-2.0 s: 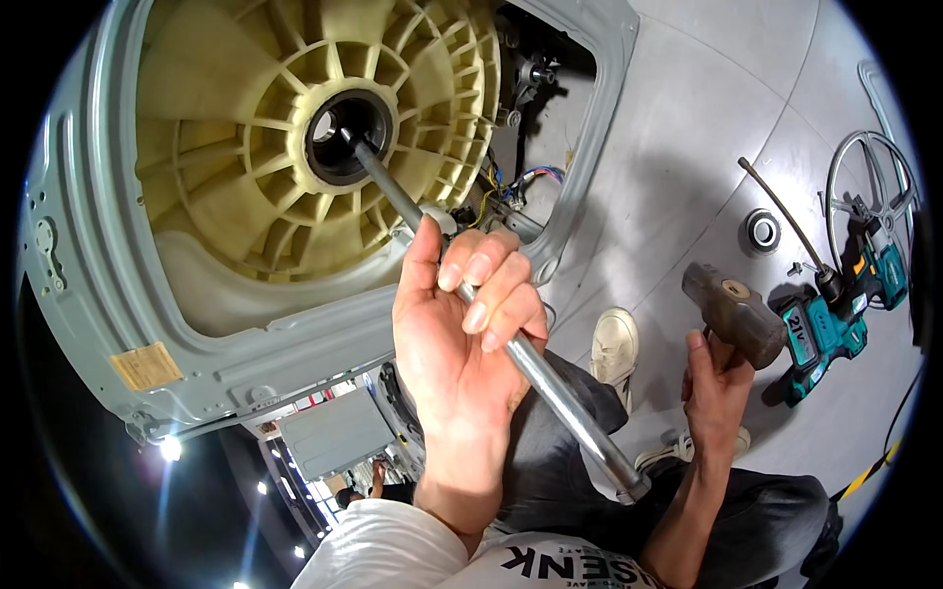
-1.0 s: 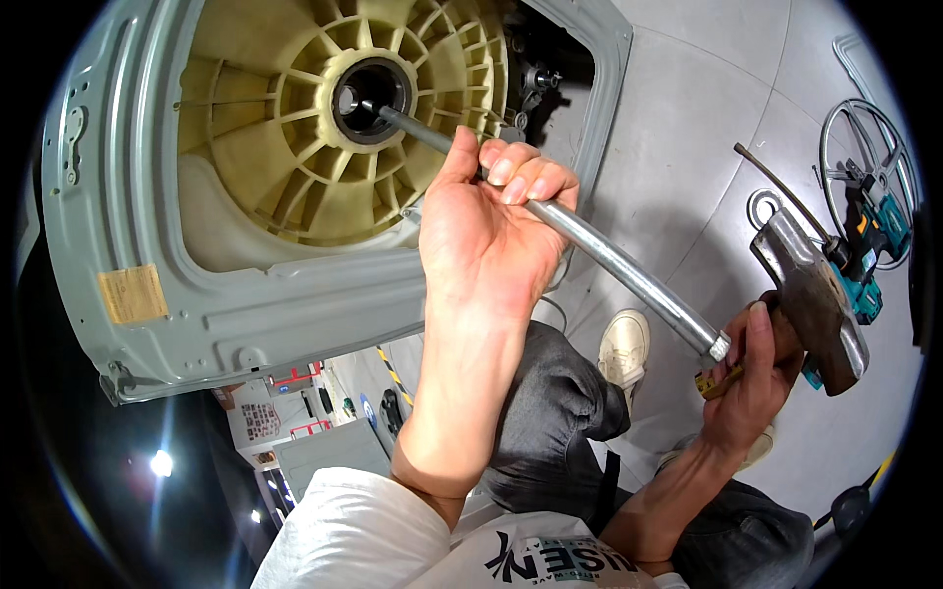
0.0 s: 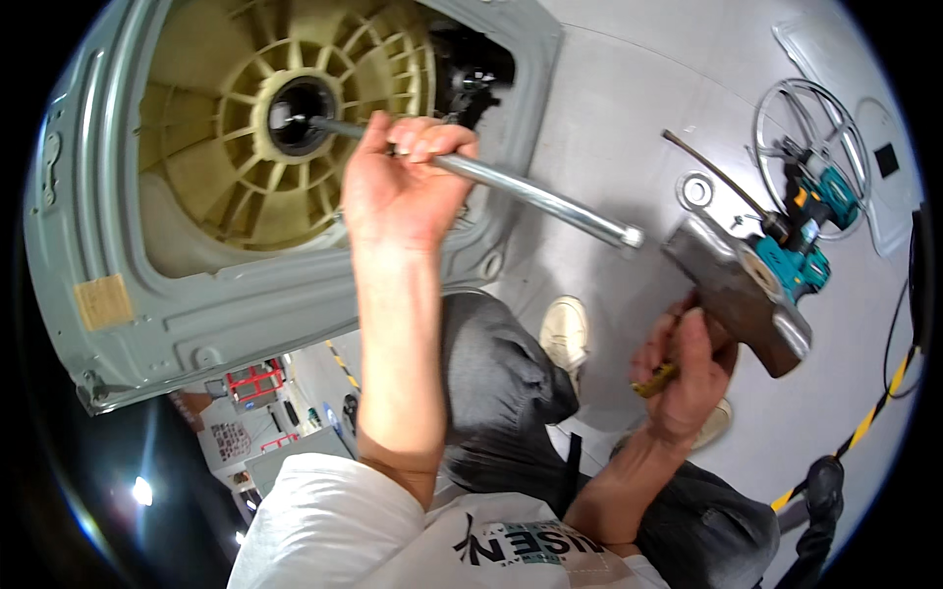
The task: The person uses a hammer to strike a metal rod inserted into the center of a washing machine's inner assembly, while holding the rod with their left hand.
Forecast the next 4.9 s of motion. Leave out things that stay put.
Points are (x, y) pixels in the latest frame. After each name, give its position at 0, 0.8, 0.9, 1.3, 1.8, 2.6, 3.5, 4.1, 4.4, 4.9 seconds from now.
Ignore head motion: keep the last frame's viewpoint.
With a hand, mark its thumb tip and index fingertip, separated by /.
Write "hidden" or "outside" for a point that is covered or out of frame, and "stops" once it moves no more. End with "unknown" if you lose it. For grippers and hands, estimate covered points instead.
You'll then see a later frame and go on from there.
long steel rod with hex head: (469, 168) (475, 152) (463, 152) (451, 165) (461, 163) (481, 183) (439, 165) (405, 175) (402, 160) (418, 165)
short sledgehammer with wooden handle: (722, 309) (849, 391) (850, 416) (744, 327) (707, 246) (686, 257) (729, 293) (681, 245) (673, 237) (706, 276)
left hand: (382, 118)/(389, 142) (394, 112)/(406, 131) (382, 117)/(396, 134) (378, 126)/(390, 143) (380, 120)/(396, 137) (458, 164)/(438, 155) (531, 181)/(482, 203) (540, 231)/(501, 243) (542, 216)/(498, 234) (555, 184)/(504, 220)
right hand: (691, 312)/(678, 297) (836, 378)/(824, 363) (845, 403)/(839, 387) (699, 329)/(701, 320) (618, 237)/(659, 200) (597, 237)/(618, 224) (684, 293)/(694, 275) (634, 253)/(649, 252) (632, 242)/(633, 245) (669, 281)/(666, 272)

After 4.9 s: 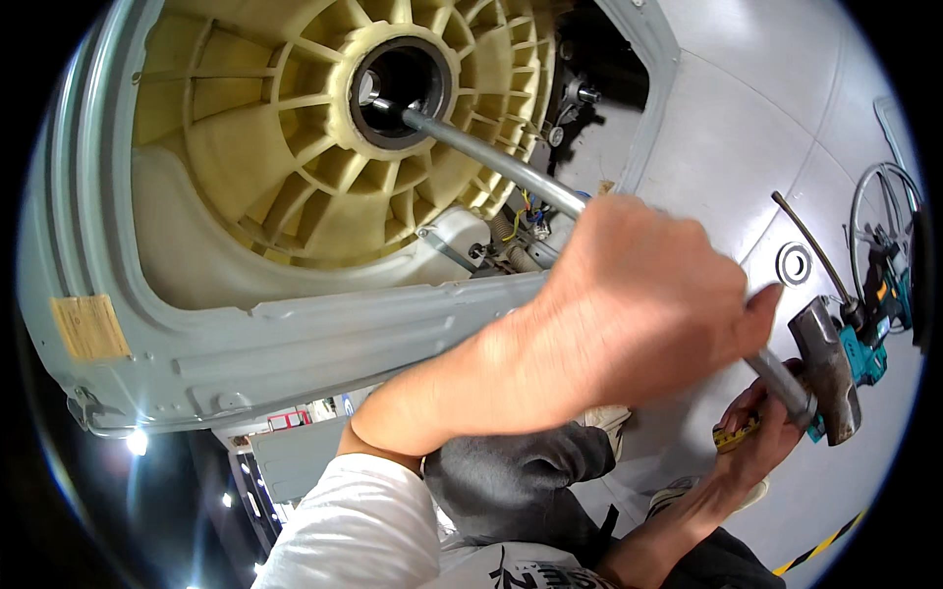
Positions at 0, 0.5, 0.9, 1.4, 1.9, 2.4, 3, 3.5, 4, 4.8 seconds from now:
long steel rod with hex head: (575, 206) (629, 238) (658, 226) (666, 254) (665, 249) (628, 243) (658, 224) (659, 223) (644, 211) (668, 206)
short sledgehammer with wooden handle: (815, 380) (838, 447) (826, 437) (798, 438) (849, 486) (823, 483) (839, 497) hidden (812, 447) hidden
left hand: (751, 285)/(680, 311) (727, 277)/(651, 294) (752, 264)/(662, 262) (705, 262)/(644, 259) (701, 251)/(644, 256) (655, 252)/(648, 241) (716, 239)/(665, 249) (704, 233)/(665, 237) (680, 232)/(661, 227) (702, 244)/(679, 235)
right hand: (783, 381)/(778, 365) (836, 467)/(833, 412) (832, 470)/(801, 417) (771, 455)/(752, 437) (833, 500)/(827, 473) (807, 480)/(781, 487) (828, 505)/(826, 474) (844, 515)/(843, 488) (792, 443)/(772, 458) (833, 522)/(826, 499)

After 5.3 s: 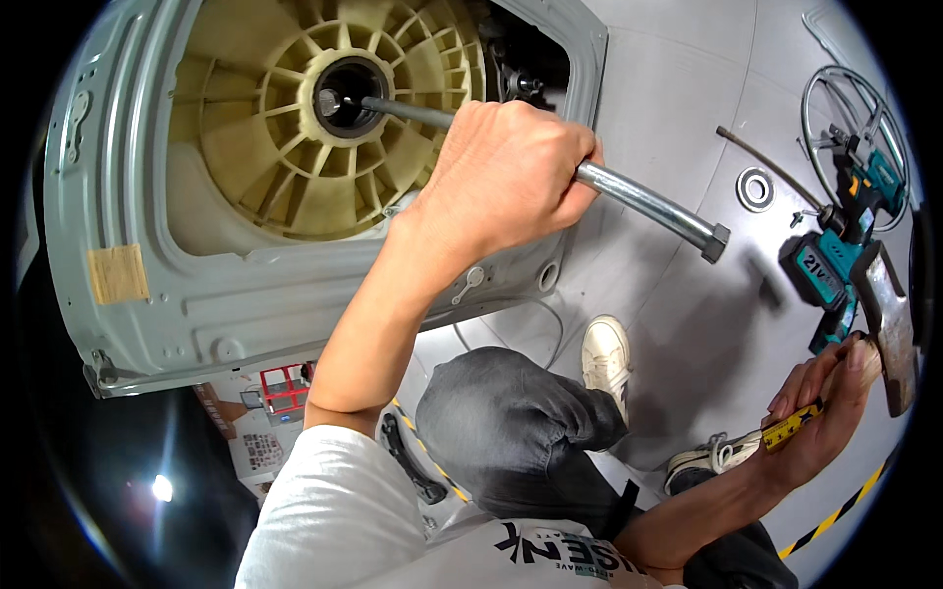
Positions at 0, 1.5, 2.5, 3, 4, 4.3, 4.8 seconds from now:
long steel rod with hex head: (538, 152) (558, 109) (529, 122) (552, 110) (548, 113) (544, 128) (519, 124)
short sledgehammer with wooden handle: (872, 342) (888, 348) (849, 331) (878, 349) (876, 335) (812, 203) (789, 174)
left hand: (589, 156)/(544, 169) (582, 99)/(537, 112) (551, 125)/(544, 119) (581, 116)/(566, 113) (585, 109)/(544, 120) (591, 127)/(542, 137) (487, 93)/(443, 115)
right hand: (861, 350)/(835, 336) (876, 358)/(862, 332) (815, 340)/(795, 333) (870, 359)/(845, 338) (865, 343)/(841, 320) (774, 209)/(764, 205) (707, 171)/(733, 172)

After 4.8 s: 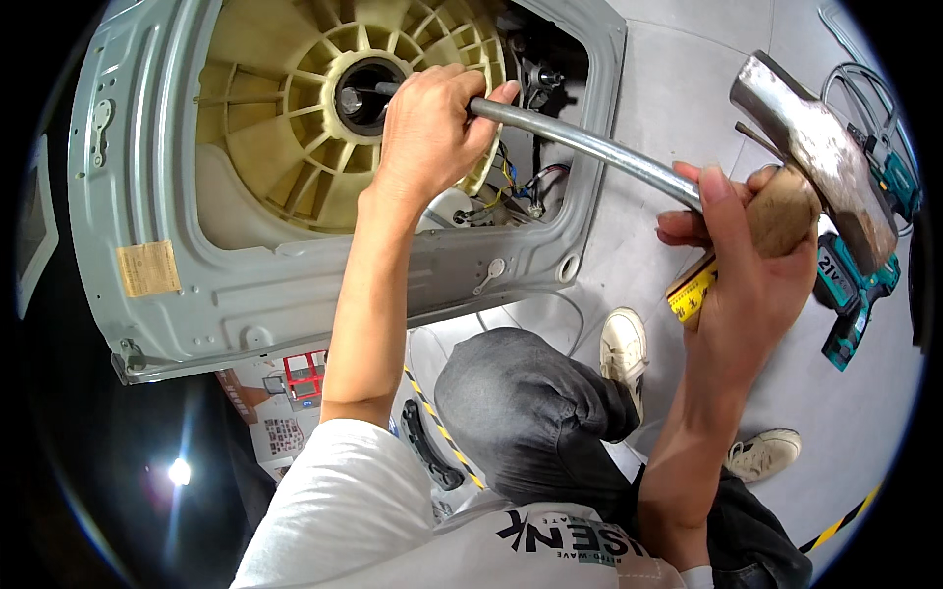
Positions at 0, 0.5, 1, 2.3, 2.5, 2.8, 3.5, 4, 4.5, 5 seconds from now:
long steel rod with hex head: (538, 124) (541, 122) (543, 120) (525, 100) (545, 106) (518, 83) (535, 159) (511, 186) (499, 187) (507, 178)
short sledgehammer with wooden handle: (799, 180) (809, 187) (806, 183) (801, 290) (895, 380) (767, 210) (853, 306) (826, 277) (825, 272) (834, 286)
left hand: (509, 91)/(466, 112) (505, 83)/(458, 111) (504, 82)/(459, 110) (465, 65)/(445, 93) (484, 70)/(455, 94) (481, 81)/(463, 92) (491, 96)/(453, 122) (469, 100)/(439, 129) (457, 99)/(426, 131) (461, 90)/(427, 123)
right hand: (717, 174)/(744, 175) (727, 173)/(750, 174) (728, 170)/(749, 172) (748, 290)/(757, 307) (863, 360)/(863, 369) (747, 289)/(756, 300) (825, 303)/(824, 311) (800, 285)/(798, 298) (798, 284)/(793, 295) (798, 299)/(801, 296)

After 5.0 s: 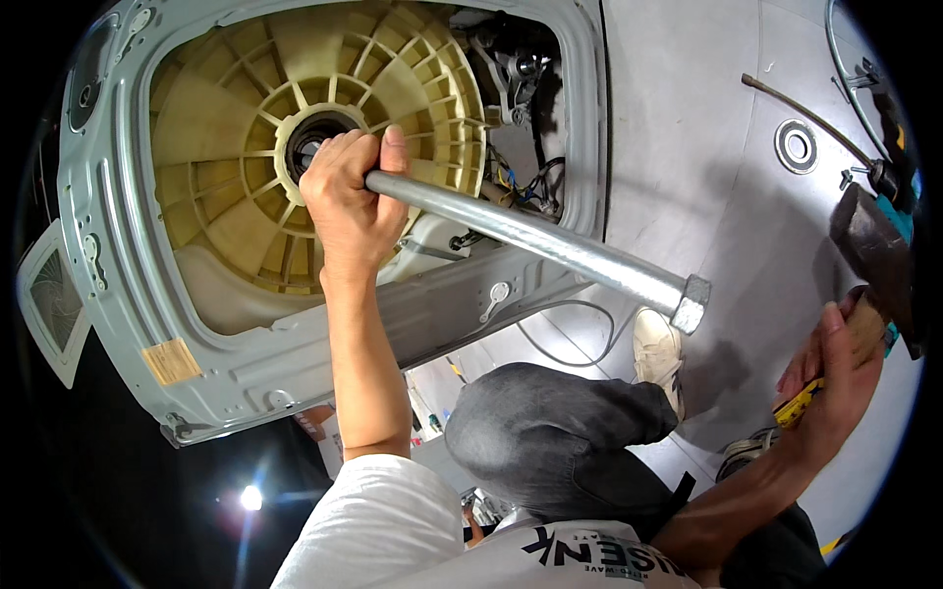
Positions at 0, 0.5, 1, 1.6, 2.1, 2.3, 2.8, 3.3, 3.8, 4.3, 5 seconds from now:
long steel rod with hex head: (471, 214) (465, 178) (472, 154) (552, 217) (523, 191) (523, 188) (407, 85) (521, 135) (517, 156) stops
short sledgehammer with wooden handle: (872, 287) (895, 386) hidden hidden (901, 314) (900, 311) (891, 335) (893, 340) (867, 344) (864, 343) hidden
left hand: (398, 132)/(373, 178) (382, 121)/(362, 163) (387, 117)/(371, 158) (503, 151)/(469, 197) (448, 130)/(424, 173) (443, 127)/(421, 169) (395, 126)/(399, 125) (436, 113)/(416, 147) (441, 121)/(423, 157) (454, 132)/(432, 167) (437, 130)/(414, 164)
right hand: (829, 310)/(835, 297) (841, 396)/(858, 367) (855, 403)/(864, 397) (875, 357)/(876, 348) (856, 317)/(859, 308) (855, 316)/(858, 305) (869, 316)/(856, 330) (848, 347)/(844, 345) (805, 365)/(822, 348) (799, 365)/(814, 354) unknown

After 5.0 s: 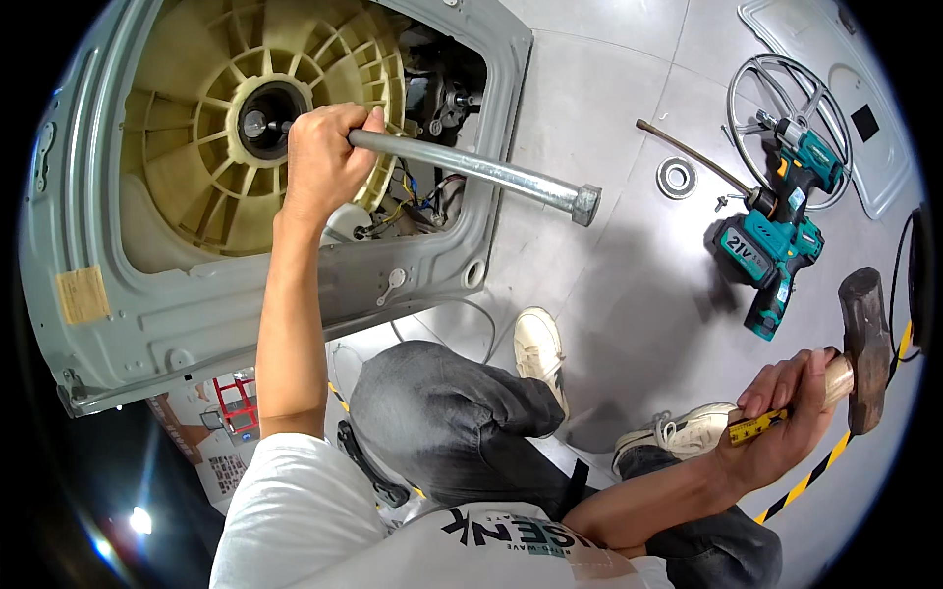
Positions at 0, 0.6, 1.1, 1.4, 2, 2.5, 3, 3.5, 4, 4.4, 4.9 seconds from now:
long steel rod with hex head: (438, 155) (437, 150) (440, 149) (437, 150) (438, 145) (442, 147) (443, 142) (450, 149) (438, 138) (437, 132) (442, 128)
short sledgehammer with wooden handle: (850, 362) (829, 362) (829, 361) (836, 362) (837, 367) (844, 376) (848, 379) (792, 313) (773, 294) (772, 292) (778, 297)
left hand: (383, 116)/(355, 141) (385, 115)/(364, 138) (393, 125)/(374, 143) (388, 126)/(369, 144) (382, 125)/(366, 141) (385, 127)/(370, 143) (387, 124)/(372, 140) (386, 130)/(379, 136) (375, 116)/(366, 121) (384, 101)/(355, 121) (373, 116)/(371, 111)
right hand: (810, 349)/(802, 349) (783, 353)/(787, 347) (788, 346)/(790, 343) (799, 349)/(796, 348) (799, 348)/(793, 351) (814, 359)/(809, 360) (827, 362)/(821, 366) (753, 309)/(751, 314) (733, 296)/(736, 302) (733, 294)/(735, 298) (739, 304)/(741, 299)

